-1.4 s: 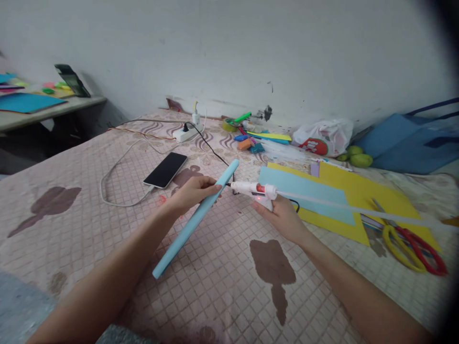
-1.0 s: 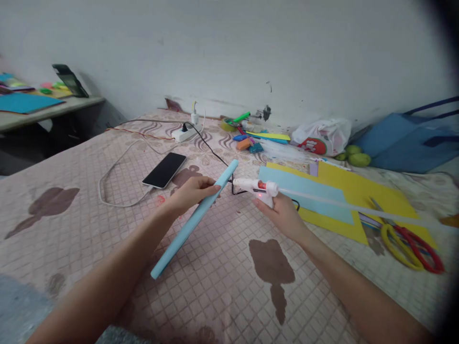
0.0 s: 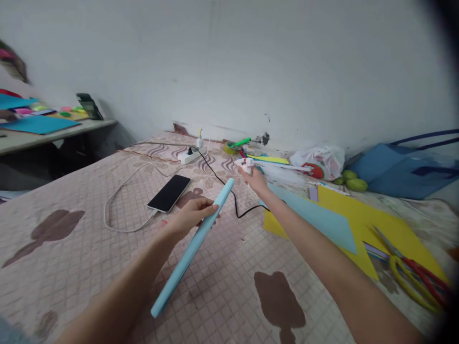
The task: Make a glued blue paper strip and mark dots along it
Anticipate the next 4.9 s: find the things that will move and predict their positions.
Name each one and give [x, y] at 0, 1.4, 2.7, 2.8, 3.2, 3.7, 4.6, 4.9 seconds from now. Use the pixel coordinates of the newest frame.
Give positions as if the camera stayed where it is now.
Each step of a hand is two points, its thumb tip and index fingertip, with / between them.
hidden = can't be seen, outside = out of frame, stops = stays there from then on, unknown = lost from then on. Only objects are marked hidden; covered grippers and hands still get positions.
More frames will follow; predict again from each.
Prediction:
rolled light blue paper tube: [201, 236] [255, 272] [292, 296] [293, 297] [293, 296] [290, 299] [282, 283] [274, 277]
white hot glue gun: [246, 164] [232, 164] stops
right hand: [243, 172]/[243, 171] [302, 224]/[283, 220] [321, 247]/[316, 250] [321, 246]/[318, 250] [336, 237]/[325, 241] [333, 239]/[326, 241] [334, 245]/[323, 227] [316, 249]/[309, 229]

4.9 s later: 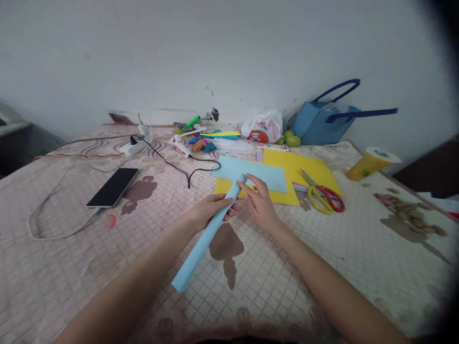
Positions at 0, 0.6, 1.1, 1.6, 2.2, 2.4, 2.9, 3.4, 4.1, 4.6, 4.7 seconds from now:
rolled light blue paper tube: [213, 227] [211, 223] [212, 221] [213, 220] [212, 218] [213, 219] [212, 220] stops
left hand: [234, 200]/[238, 202] [230, 197]/[236, 199] [223, 192]/[231, 197] [223, 192]/[230, 197] [222, 191]/[230, 194] [223, 192]/[230, 196] [224, 192]/[231, 197] [227, 193]/[234, 198] [228, 197]/[234, 201] [226, 195]/[233, 199] [224, 194]/[230, 198]
right hand: [245, 197]/[238, 182] [242, 202]/[232, 189] [236, 210]/[226, 196] [235, 211]/[225, 197] [231, 220]/[219, 208] [231, 223]/[218, 211] [237, 209]/[227, 193] [244, 201]/[235, 186] unknown

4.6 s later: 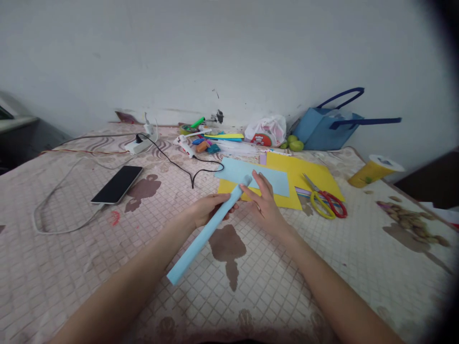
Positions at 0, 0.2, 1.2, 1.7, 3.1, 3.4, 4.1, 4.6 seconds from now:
rolled light blue paper tube: [214, 223] [213, 222] [213, 216] [213, 210] [214, 220] [215, 224] [215, 222] [214, 219]
left hand: [230, 196]/[237, 201] [228, 195]/[234, 199] [224, 191]/[230, 195] [219, 188]/[229, 188] [228, 195]/[232, 199] [230, 197]/[237, 201] [230, 197]/[237, 201] [226, 193]/[231, 197]
right hand: [249, 202]/[241, 187] [240, 213]/[231, 196] [224, 238]/[211, 221] [211, 272]/[195, 256] [236, 213]/[229, 193] [251, 197]/[245, 181] [249, 200]/[243, 182] [222, 241]/[210, 220]

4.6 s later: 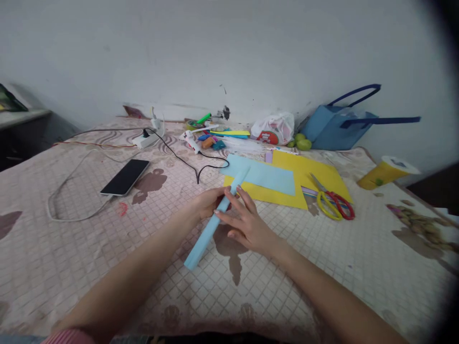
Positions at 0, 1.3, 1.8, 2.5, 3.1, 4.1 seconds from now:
rolled light blue paper tube: [219, 214] [221, 218] [217, 223] [214, 220] [217, 219] [234, 213]
left hand: [231, 189]/[236, 193] [236, 194]/[239, 198] [233, 201]/[232, 185] [236, 209]/[230, 181] [236, 213]/[239, 190] [211, 175]/[213, 176]
right hand: [226, 236]/[215, 215] [264, 185]/[255, 185] [221, 200]/[223, 180] [267, 162]/[266, 167] [366, 172]/[359, 176] [316, 172]/[304, 178]

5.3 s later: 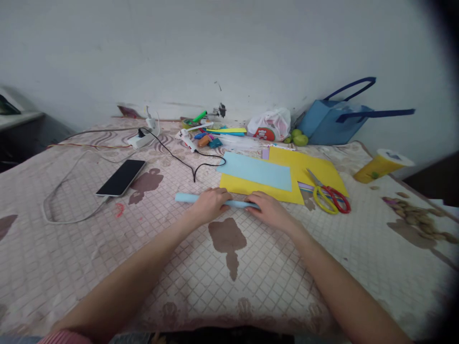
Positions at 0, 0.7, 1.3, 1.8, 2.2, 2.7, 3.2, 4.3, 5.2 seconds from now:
rolled light blue paper tube: [221, 202] [220, 198] [234, 191] [212, 206] [210, 205] [204, 203] [202, 207] [231, 193] [233, 189]
left hand: [228, 208]/[231, 203] [225, 204]/[226, 199] [206, 195]/[206, 190] [229, 207]/[231, 200] [228, 208]/[229, 202] [229, 207]/[231, 201] [233, 210]/[235, 205] [205, 197]/[207, 192] [194, 191]/[199, 185]
right hand: [247, 209]/[244, 206] [253, 204]/[251, 202] [267, 198]/[265, 195] [250, 207]/[247, 203] [252, 205]/[249, 202] [249, 205]/[246, 203] [242, 208]/[239, 206] [256, 200]/[253, 197] [266, 198]/[263, 193]

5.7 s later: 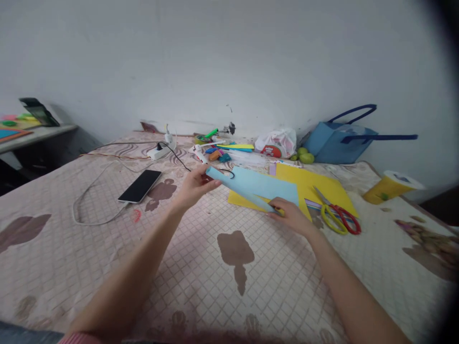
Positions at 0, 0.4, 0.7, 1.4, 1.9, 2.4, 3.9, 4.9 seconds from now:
rolled light blue paper tube: [240, 190] [245, 194] [246, 190] [228, 244] [224, 242] [226, 245] [240, 230] [246, 233]
left hand: [222, 184]/[221, 176] [238, 189]/[240, 179] [244, 168]/[244, 166] [253, 211]/[258, 217] [248, 211]/[254, 217] unknown
right hand: [268, 213]/[267, 210] [254, 219]/[254, 216] [252, 217]/[242, 218] [273, 194]/[263, 196] [294, 190]/[296, 197] [265, 199]/[260, 198] [266, 200]/[265, 203] [262, 204]/[260, 209]

